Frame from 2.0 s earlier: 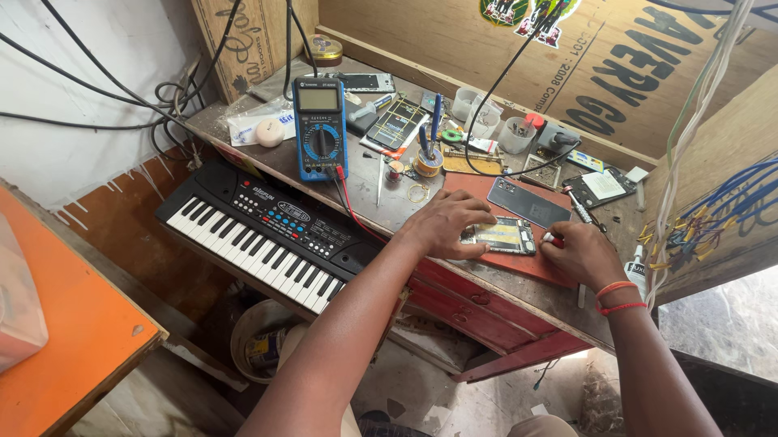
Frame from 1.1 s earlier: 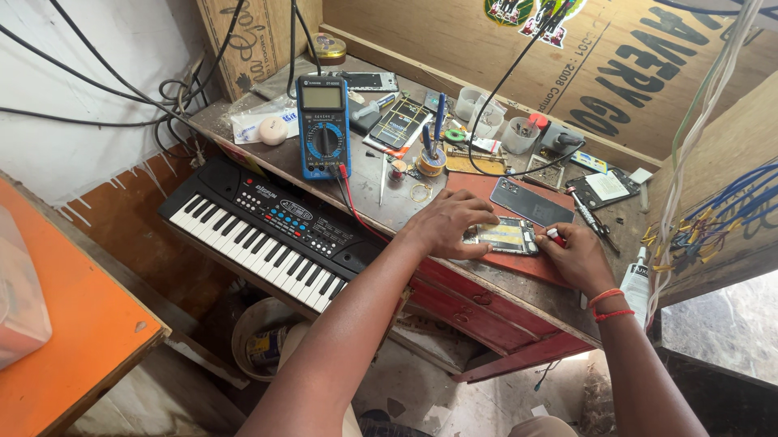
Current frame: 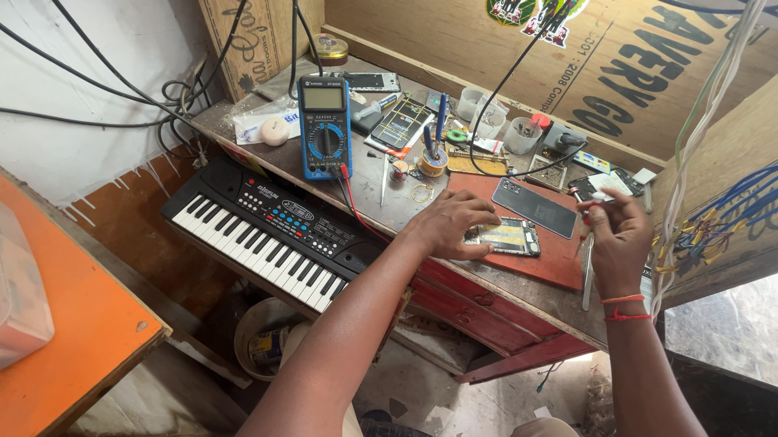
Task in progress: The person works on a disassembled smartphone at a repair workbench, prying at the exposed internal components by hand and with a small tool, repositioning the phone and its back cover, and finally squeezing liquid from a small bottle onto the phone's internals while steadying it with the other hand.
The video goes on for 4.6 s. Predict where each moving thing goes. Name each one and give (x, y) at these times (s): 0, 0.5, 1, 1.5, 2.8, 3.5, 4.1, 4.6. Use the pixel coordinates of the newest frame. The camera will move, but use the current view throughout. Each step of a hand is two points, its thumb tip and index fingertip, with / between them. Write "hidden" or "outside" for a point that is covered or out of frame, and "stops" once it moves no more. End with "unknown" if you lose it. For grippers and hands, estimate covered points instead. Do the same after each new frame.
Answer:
small red screwdriver with white cap: (591, 204) (579, 214) (572, 217) (565, 215) (557, 211) (559, 213) (566, 216) (566, 213)
right hand: (596, 208)/(598, 193) (570, 221)/(597, 196) (563, 225)/(593, 198) (554, 224)/(582, 196) (560, 206)/(575, 198) (564, 212)/(583, 205) (574, 203)/(592, 203) (572, 202)/(589, 201)

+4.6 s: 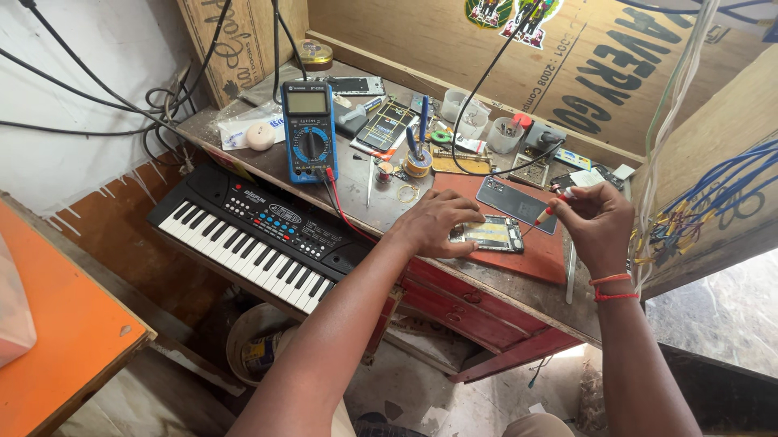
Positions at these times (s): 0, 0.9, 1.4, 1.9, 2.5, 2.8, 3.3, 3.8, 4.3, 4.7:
small red screwdriver with white cap: (550, 210) (551, 213) (548, 210) (586, 208) (617, 242) (594, 248) (592, 187) (577, 189) (588, 184) (575, 190)
right hand: (555, 199)/(571, 198) (558, 199)/(575, 199) (552, 202)/(565, 197) (599, 197)/(619, 196) (602, 238)/(603, 233) (580, 249)/(582, 241) (582, 186)/(584, 186) (572, 194)/(569, 191) (589, 183)/(585, 180) (573, 194)/(570, 191)

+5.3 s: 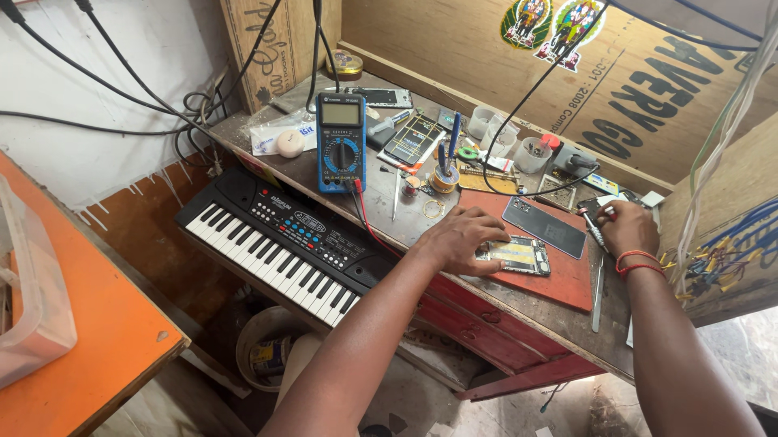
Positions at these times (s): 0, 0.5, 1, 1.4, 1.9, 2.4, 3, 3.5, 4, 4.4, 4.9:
small red screwdriver with white cap: (604, 215) (597, 214) (600, 214) (597, 214) (588, 211) (583, 229) (588, 266) (570, 267) (562, 265) (575, 260) (566, 245)
right hand: (603, 218)/(598, 212) (598, 216)/(592, 213) (605, 218)/(595, 211) (599, 217)/(591, 211) (590, 214)/(591, 211) (589, 236)/(576, 228) (572, 268)/(573, 260) (555, 269)/(563, 260) (554, 267)/(561, 262) (561, 261)/(566, 261) (549, 245)/(547, 250)

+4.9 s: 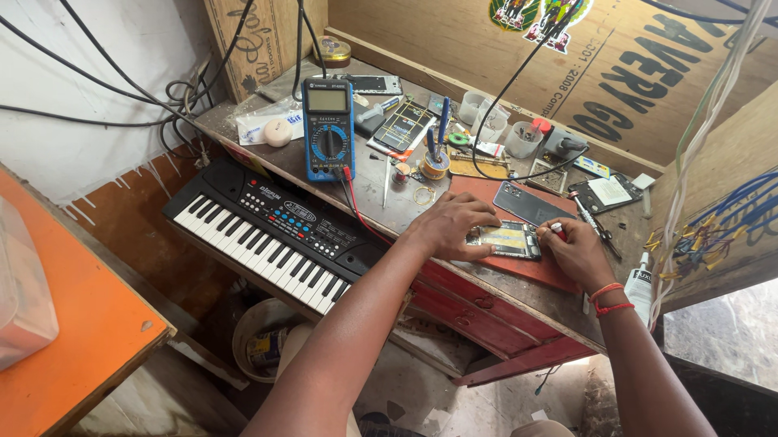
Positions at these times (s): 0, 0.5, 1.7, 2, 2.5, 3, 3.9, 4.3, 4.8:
small red screwdriver with white cap: (558, 231) (556, 231) (553, 241) (549, 240) (574, 212) (576, 209) (569, 212) stops
right hand: (541, 231)/(539, 236) (540, 231)/(542, 233) (541, 242)/(539, 233) (540, 243)/(532, 234) (572, 219)/(555, 206) (580, 203)/(608, 194) (568, 206)/(593, 198) stops

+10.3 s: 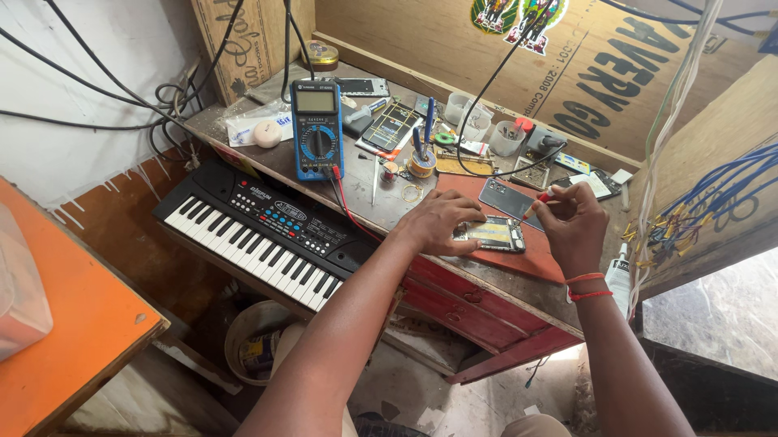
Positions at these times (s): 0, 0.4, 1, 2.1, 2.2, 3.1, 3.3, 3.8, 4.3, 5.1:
small red screwdriver with white cap: (537, 203) (545, 197) (573, 238) (592, 202) (591, 200) hidden hidden hidden hidden (560, 227)
right hand: (536, 202)/(553, 197) (552, 188)/(571, 180) (558, 237)/(560, 229) (582, 204)/(590, 201) (585, 203)/(591, 200) (584, 199)/(594, 198) (591, 191)/(600, 193) (584, 198)/(593, 200) (583, 194)/(593, 199) (543, 238)/(553, 228)

